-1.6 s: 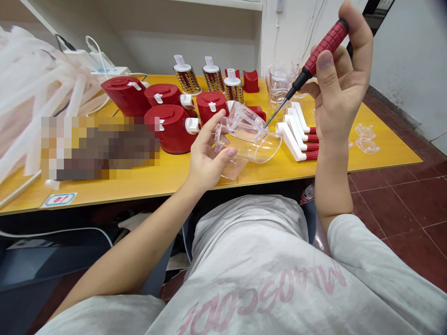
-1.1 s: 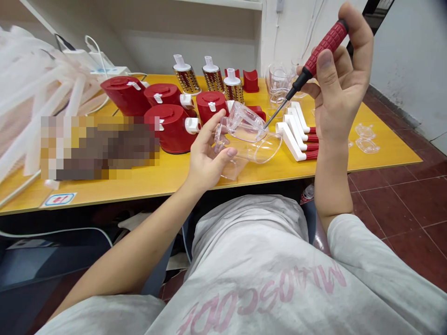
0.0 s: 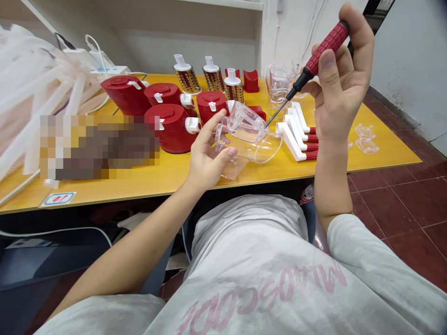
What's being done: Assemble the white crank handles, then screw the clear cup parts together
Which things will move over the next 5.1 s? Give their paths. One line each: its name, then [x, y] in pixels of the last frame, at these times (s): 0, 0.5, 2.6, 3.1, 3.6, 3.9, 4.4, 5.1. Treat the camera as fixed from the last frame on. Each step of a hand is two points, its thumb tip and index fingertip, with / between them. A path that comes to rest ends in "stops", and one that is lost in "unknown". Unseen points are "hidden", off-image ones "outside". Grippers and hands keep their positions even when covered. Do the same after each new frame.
right hand: [326, 55]/[349, 11] [311, 69]/outside unknown

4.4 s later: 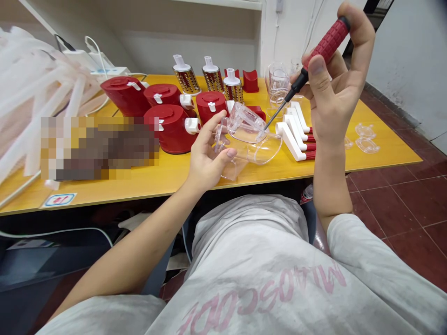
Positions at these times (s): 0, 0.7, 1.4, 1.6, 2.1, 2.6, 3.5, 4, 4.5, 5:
red and black screwdriver: [308, 70] [307, 68] [307, 68] [305, 67] [307, 67] [308, 68] [307, 70] [305, 71] [305, 69] [268, 46]
left hand: [234, 157]/[224, 115] [235, 156]/[224, 114] [233, 158]/[224, 115] [234, 156]/[224, 114] [234, 156]/[224, 114] [236, 153]/[225, 114] [234, 156]/[223, 115] [235, 152]/[223, 115] [243, 156]/[225, 127] [244, 154]/[234, 127]
right hand: [319, 62]/[348, 13] [321, 62]/[353, 11] [319, 62]/[348, 10] [321, 65]/[347, 9] [320, 62]/[349, 9] [321, 60]/[352, 10] [319, 58]/[338, 7] [319, 57]/[340, 6] [321, 59]/outside [274, 25]/outside

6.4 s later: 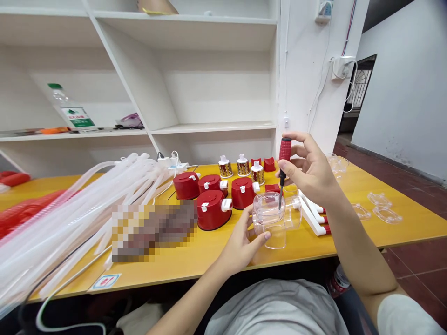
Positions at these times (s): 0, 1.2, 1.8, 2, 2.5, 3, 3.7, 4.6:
red and black screwdriver: [284, 170] [269, 163] [274, 164] [277, 162] [278, 169] [278, 167] [277, 170] [278, 174]
left hand: [269, 231]/[263, 206] [263, 222]/[256, 208] [267, 225]/[258, 207] [268, 226]/[258, 207] [272, 229]/[261, 204] stops
right hand: [276, 161]/[281, 139] [258, 154]/[264, 137] [270, 148]/[269, 133] [276, 148]/[276, 125] [275, 163]/[269, 128] [276, 158]/[273, 133] [271, 159]/[270, 146] [280, 161]/[273, 156]

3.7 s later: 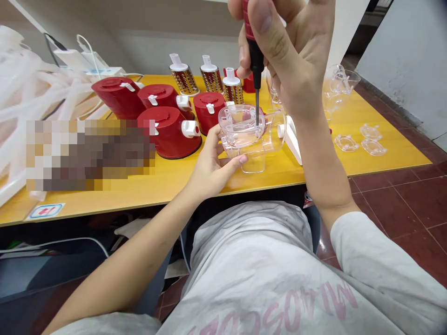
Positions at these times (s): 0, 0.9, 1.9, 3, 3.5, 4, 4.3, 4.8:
red and black screwdriver: [256, 51] [255, 45] [261, 46] [250, 56] [262, 59] [268, 50] [267, 48] [264, 48]
left hand: [249, 158]/[235, 125] [249, 161]/[236, 124] [249, 161]/[235, 126] [252, 163]/[220, 136] [254, 163]/[229, 133] [251, 166]/[235, 126] [249, 168]/[236, 131] [254, 167]/[224, 143]
right hand: [241, 3]/outside outside outside outside/[235, 15] outside outside outside outside

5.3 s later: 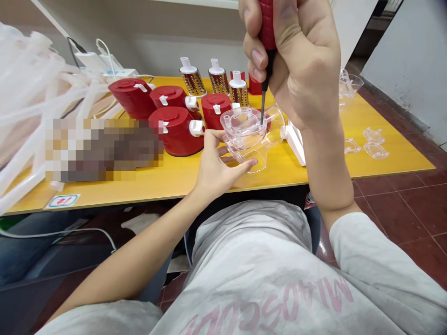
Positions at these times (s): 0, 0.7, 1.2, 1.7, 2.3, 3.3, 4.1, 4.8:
red and black screwdriver: [269, 51] [291, 54] [274, 50] [303, 45] [340, 97] [324, 133] [362, 119] [383, 111]
clear cup housing with ring: [251, 136] [260, 146] [258, 145] [260, 147] [253, 136] [247, 134] [317, 114] [386, 96]
left hand: [258, 164]/[229, 141] [257, 173]/[246, 137] [263, 172]/[243, 149] [262, 173]/[251, 137] [241, 149]/[229, 127] [231, 140]/[223, 129] [248, 152]/[239, 133] [253, 159]/[246, 137]

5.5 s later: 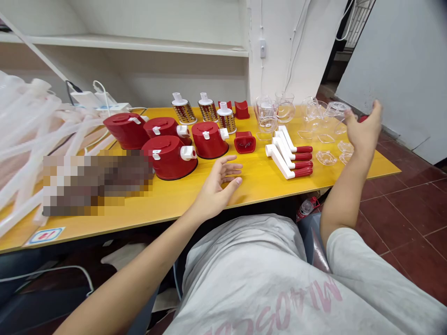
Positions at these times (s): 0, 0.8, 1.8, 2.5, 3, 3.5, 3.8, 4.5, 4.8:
red and black screwdriver: [361, 121] [325, 121] [343, 114] [290, 141] [323, 140] [338, 140] [332, 143] [339, 127] [303, 135]
clear cup housing: [314, 115] [312, 116] [316, 103] [240, 159] stops
clear plastic ring: [326, 157] [326, 157] [326, 157] [326, 157] [326, 157] [326, 157] [329, 155] hidden [273, 127]
left hand: [241, 177]/[236, 159] [244, 181]/[243, 166] [246, 182]/[246, 171] [252, 188]/[229, 152] [250, 186]/[238, 162] [249, 185]/[240, 163] [249, 185]/[240, 161] [251, 182]/[215, 146] [250, 194]/[187, 136]
right hand: [342, 114]/[369, 101] [311, 129]/[317, 104] [328, 106]/[328, 107] [269, 147]/[269, 149] unknown

